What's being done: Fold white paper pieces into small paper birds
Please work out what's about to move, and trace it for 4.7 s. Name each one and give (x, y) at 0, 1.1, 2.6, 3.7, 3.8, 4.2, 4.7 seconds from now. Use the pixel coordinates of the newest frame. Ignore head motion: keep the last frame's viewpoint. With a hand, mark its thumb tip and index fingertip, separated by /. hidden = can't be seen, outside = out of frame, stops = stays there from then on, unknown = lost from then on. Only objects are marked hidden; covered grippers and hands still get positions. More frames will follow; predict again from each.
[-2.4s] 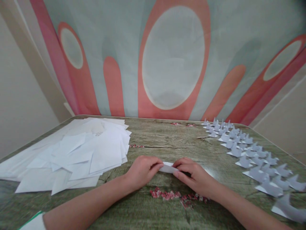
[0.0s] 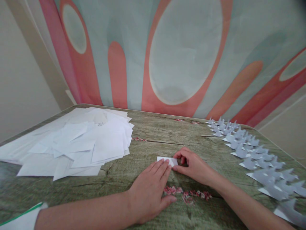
right hand: (175, 168)/(175, 162) (176, 168)/(175, 161) (177, 171)/(171, 167) (184, 175)/(178, 173) (183, 176)/(178, 172) (184, 175)/(178, 173) (182, 168)/(175, 170)

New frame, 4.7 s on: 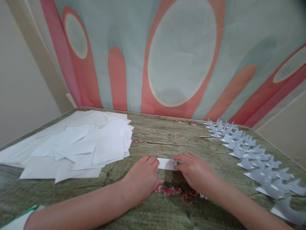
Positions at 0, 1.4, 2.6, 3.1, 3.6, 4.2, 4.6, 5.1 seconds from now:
small folded white paper piece: (166, 164) (167, 164) (167, 165) (167, 164) (167, 161) (165, 159) stops
left hand: (162, 183)/(158, 173) (160, 167)/(164, 161) (162, 175)/(161, 174) (160, 173)/(160, 172) (162, 163)/(161, 168) (161, 161)/(165, 153) (175, 195)/(173, 167) unknown
right hand: (181, 168)/(174, 171) (173, 171)/(168, 164) (179, 165)/(171, 163) (181, 168)/(171, 167) (177, 163)/(175, 168) (173, 158)/(176, 164) (173, 157)/(176, 164) (172, 158)/(170, 155)

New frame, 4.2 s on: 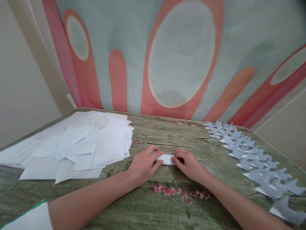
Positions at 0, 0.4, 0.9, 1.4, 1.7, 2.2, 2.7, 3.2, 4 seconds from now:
left hand: (162, 161)/(166, 153) (176, 195)/(174, 167) unknown
right hand: (174, 158)/(176, 165) (173, 158)/(176, 164) (173, 159)/(170, 155) (173, 158)/(170, 158) (173, 159)/(171, 159) (173, 159)/(172, 160) (173, 160)/(170, 159) (173, 162)/(171, 162) (171, 171)/(171, 164)

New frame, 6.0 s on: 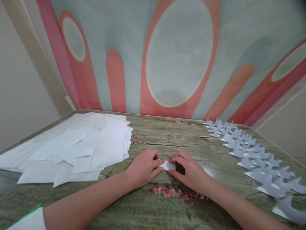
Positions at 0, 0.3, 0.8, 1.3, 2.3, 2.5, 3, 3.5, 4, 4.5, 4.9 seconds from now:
small folded white paper piece: (166, 165) (166, 165) (166, 165) (166, 165) (165, 166) (165, 166) (167, 165) (166, 165) (165, 165) (164, 164) (163, 159)
left hand: (164, 169)/(165, 164) (164, 169)/(166, 164) (164, 169)/(166, 164) (164, 169)/(166, 163) (164, 168)/(166, 163) (164, 168)/(165, 163) (167, 183)/(167, 170) (167, 184)/(167, 171) (165, 184)/(161, 172) (163, 182)/(160, 170) (164, 177)/(161, 166)
right hand: (172, 172)/(170, 166) (172, 172)/(168, 167) (172, 171)/(167, 166) (173, 169)/(171, 164) (171, 173)/(165, 166) (170, 173)/(166, 166) (171, 173)/(166, 165) (171, 173)/(166, 165) (170, 173)/(167, 166) (171, 174)/(166, 166) (166, 179)/(161, 165)

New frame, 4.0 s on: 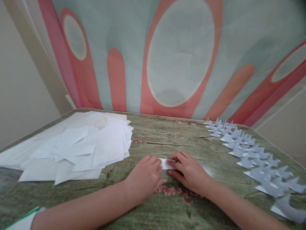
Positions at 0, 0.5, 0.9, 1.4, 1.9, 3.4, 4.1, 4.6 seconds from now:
small folded white paper piece: (166, 164) (164, 163) (164, 158) (164, 159) (165, 159) (165, 161) (167, 155) (168, 157)
left hand: (166, 182)/(161, 171) (164, 181)/(161, 168) (164, 176)/(161, 165) (164, 176)/(160, 166) (163, 175)/(158, 168) (159, 166)/(159, 163) (168, 155)/(164, 147) (170, 153)/(167, 147)
right hand: (171, 172)/(167, 165) (172, 172)/(166, 164) (167, 178)/(162, 164) (171, 178)/(168, 165) (176, 178)/(173, 167) (167, 167)/(168, 160) (170, 154)/(172, 162) (171, 155)/(175, 162)

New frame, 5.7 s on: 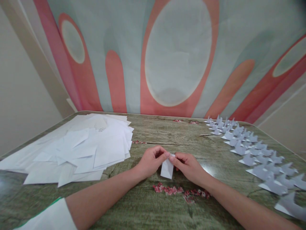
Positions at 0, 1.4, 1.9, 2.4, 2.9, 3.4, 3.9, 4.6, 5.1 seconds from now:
small folded white paper piece: (168, 165) (173, 153) (173, 151) (172, 150) (171, 147) (171, 147) (172, 148) (173, 149) (172, 151)
left hand: (170, 155)/(168, 158) (170, 156)/(167, 165) (173, 162)/(173, 148) (172, 163)/(172, 149) (169, 159)/(170, 147) (168, 158)/(171, 147) (168, 157)/(168, 142) (170, 160)/(169, 150) (167, 149)/(174, 153)
right hand: (170, 158)/(177, 169) (179, 147)/(177, 153) (180, 146)/(178, 149) (177, 149)/(176, 145) (176, 151)/(178, 153) (177, 149)/(177, 152) (176, 149)/(177, 154) (176, 150)/(178, 154) (175, 152)/(177, 156)

